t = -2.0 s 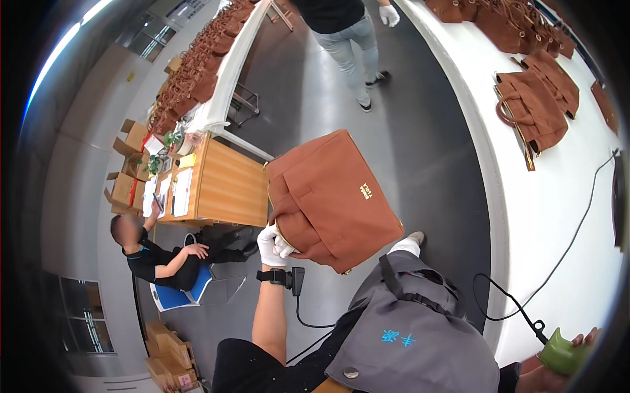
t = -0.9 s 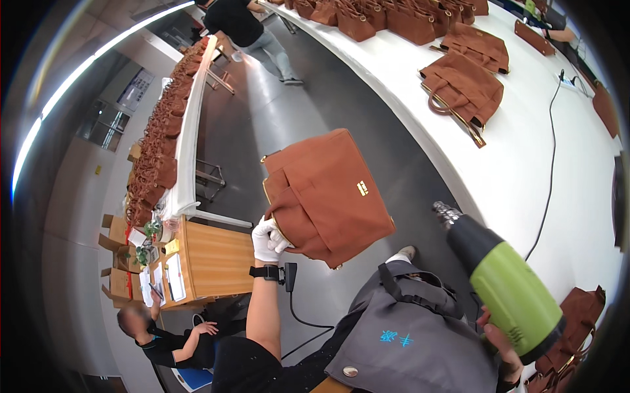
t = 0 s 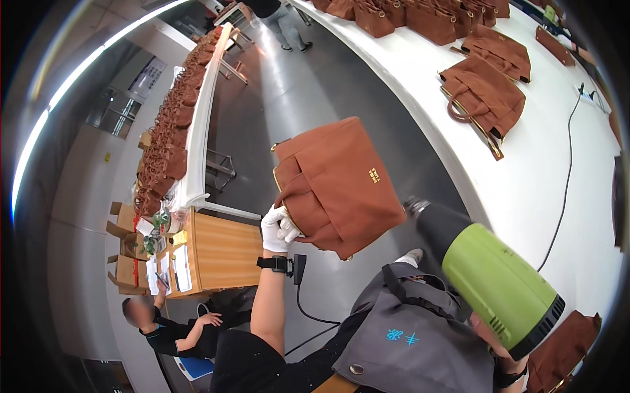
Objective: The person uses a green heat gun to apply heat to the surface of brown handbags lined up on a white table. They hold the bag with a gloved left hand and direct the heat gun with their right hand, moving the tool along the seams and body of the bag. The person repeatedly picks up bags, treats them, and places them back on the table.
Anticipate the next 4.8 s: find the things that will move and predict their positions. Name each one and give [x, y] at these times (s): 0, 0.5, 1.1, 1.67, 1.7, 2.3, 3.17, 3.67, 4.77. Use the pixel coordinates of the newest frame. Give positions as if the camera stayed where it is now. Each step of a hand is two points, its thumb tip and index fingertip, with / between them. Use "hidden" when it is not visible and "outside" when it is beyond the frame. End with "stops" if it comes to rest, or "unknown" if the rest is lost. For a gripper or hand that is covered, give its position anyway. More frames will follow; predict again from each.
green heat gun: [487, 275] [487, 262] [493, 209] [485, 210] [486, 211] [481, 218] [445, 217] hidden hidden
brown handbag: [338, 189] [336, 189] [339, 194] [333, 197] [332, 197] [328, 200] [325, 194] [449, 154] hidden
left hand: [278, 210]/[280, 214] [290, 206]/[290, 208] [288, 216]/[297, 205] [279, 217]/[291, 208] [278, 218]/[290, 209] [275, 221]/[277, 222] [285, 204]/[283, 209] [391, 149]/[385, 155] unknown
right hand: [483, 325]/[483, 312] [491, 304]/[491, 287] [481, 268]/[483, 242] [479, 272]/[474, 250] [477, 274]/[474, 250] [467, 286]/[467, 254] [432, 299]/[433, 278] unknown

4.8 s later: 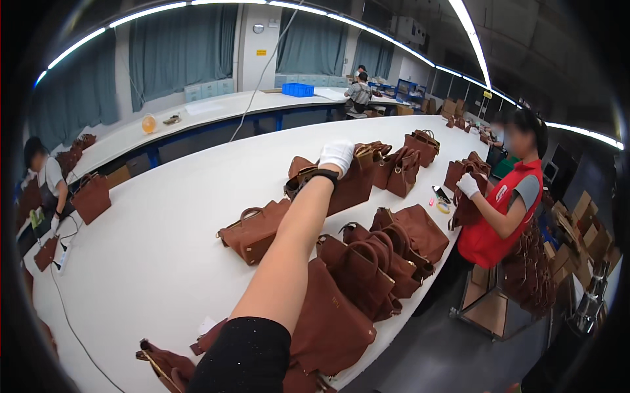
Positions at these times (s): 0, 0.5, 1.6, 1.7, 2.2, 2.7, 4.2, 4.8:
brown handbag: [340, 185] [351, 205] hidden hidden hidden hidden hidden hidden
left hand: [346, 150]/[348, 151] [334, 219]/[334, 212] unknown
right hand: outside [462, 353]/[485, 295] unknown

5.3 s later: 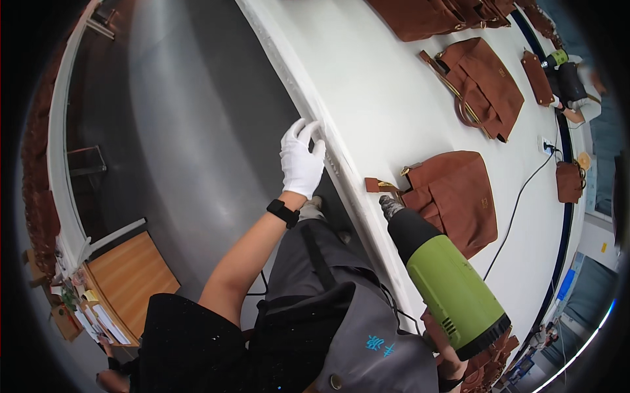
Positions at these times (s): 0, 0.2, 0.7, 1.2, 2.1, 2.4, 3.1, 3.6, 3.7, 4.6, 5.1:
green heat gun: [448, 285] [452, 273] [452, 265] [433, 280] [505, 360] [489, 329] [475, 346] [461, 345] [477, 332] [471, 324] [458, 325]
brown handbag: [453, 201] [453, 201] [453, 201] [453, 201] [447, 209] [415, 254] [307, 385] [305, 370] [305, 363] [287, 368] [264, 373]
left hand: [322, 141]/[316, 124] [308, 163]/[307, 149] [341, 186]/[343, 170] [350, 161]/[345, 153] [400, 209]/[399, 201] [328, 227]/[333, 216] [192, 348]/[188, 339] [199, 334]/[195, 315] [195, 334]/[186, 307] [168, 328]/[168, 332] [153, 333]/[164, 346]
right hand: [428, 331]/[430, 318] [434, 319]/[437, 307] [436, 309]/[439, 295] [416, 335]/[423, 315] [481, 376]/[492, 352] [463, 354]/[468, 337] [450, 371]/[453, 360] [445, 369]/[444, 361] [451, 360]/[455, 350] [454, 351]/[453, 344] [449, 348]/[451, 342]

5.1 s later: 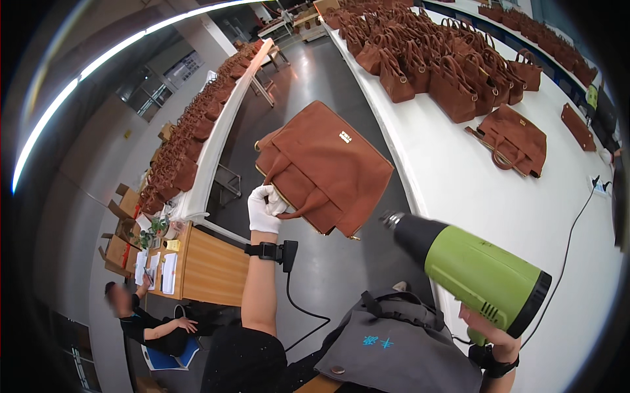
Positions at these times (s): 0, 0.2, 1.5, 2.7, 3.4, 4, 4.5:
green heat gun: [472, 267] [483, 256] [485, 269] [507, 278] [482, 310] [491, 302] [471, 282]
brown handbag: [325, 169] [326, 168] [354, 171] [295, 178] [358, 191] [342, 182] [345, 174]
left hand: [269, 185]/[266, 195] [271, 189]/[269, 196] [290, 170]/[283, 154] [251, 133]/[256, 137] [282, 144]/[301, 153] [268, 138]/[299, 136] [277, 128]/[309, 122]
right hand: [469, 315]/[471, 303] [466, 307]/[471, 292] [465, 322]/[468, 304] [478, 330]/[484, 306] [468, 349]/[472, 334] [467, 336]/[471, 322] [463, 324]/[466, 310]

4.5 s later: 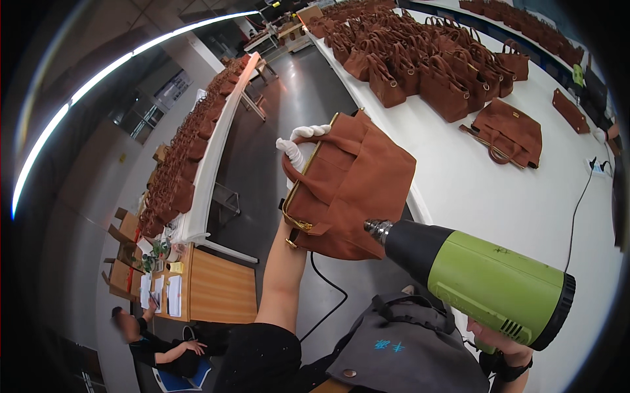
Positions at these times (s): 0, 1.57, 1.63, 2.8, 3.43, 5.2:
green heat gun: [482, 280] [494, 295] [485, 307] [506, 219] [577, 256] [531, 291]
brown handbag: [349, 187] [331, 205] [331, 202] [344, 194] [418, 197] [434, 197]
left hand: [276, 145]/[308, 136] [235, 167]/[279, 142] [234, 166]/[277, 141] [253, 153]/[296, 135] [358, 149]/[389, 143] [431, 167]/[432, 166]
right hand: [478, 322]/[480, 308] [486, 318]/[488, 302] [484, 319]/[486, 304] [502, 277]/[498, 257] [550, 317]/[556, 289] [514, 304]/[511, 297]

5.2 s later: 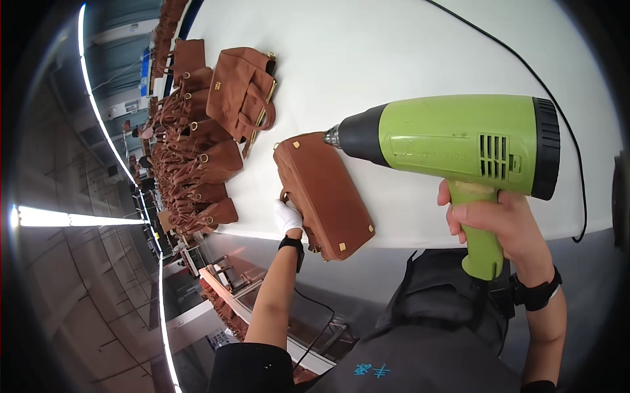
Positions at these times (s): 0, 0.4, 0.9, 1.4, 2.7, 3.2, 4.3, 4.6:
green heat gun: [448, 136] [483, 241] [477, 256] [475, 249] [578, 195] [508, 298] [415, 306] [412, 311]
brown handbag: [323, 195] [323, 196] [324, 194] [326, 196] [334, 179] [267, 187] [280, 169] [280, 164]
left hand: [288, 201]/[287, 197] [284, 198]/[285, 195] [287, 201]/[285, 200] [287, 206]/[286, 203] [277, 193]/[272, 185] [242, 225]/[226, 219] [265, 220]/[248, 213] [267, 220]/[247, 215]
right hand: [457, 208]/[445, 197] [485, 307]/[482, 281] [479, 317]/[473, 292] [481, 309]/[475, 282] [535, 324]/[553, 238] [455, 364]/[464, 333] [462, 381]/[464, 341] [466, 384]/[471, 339]

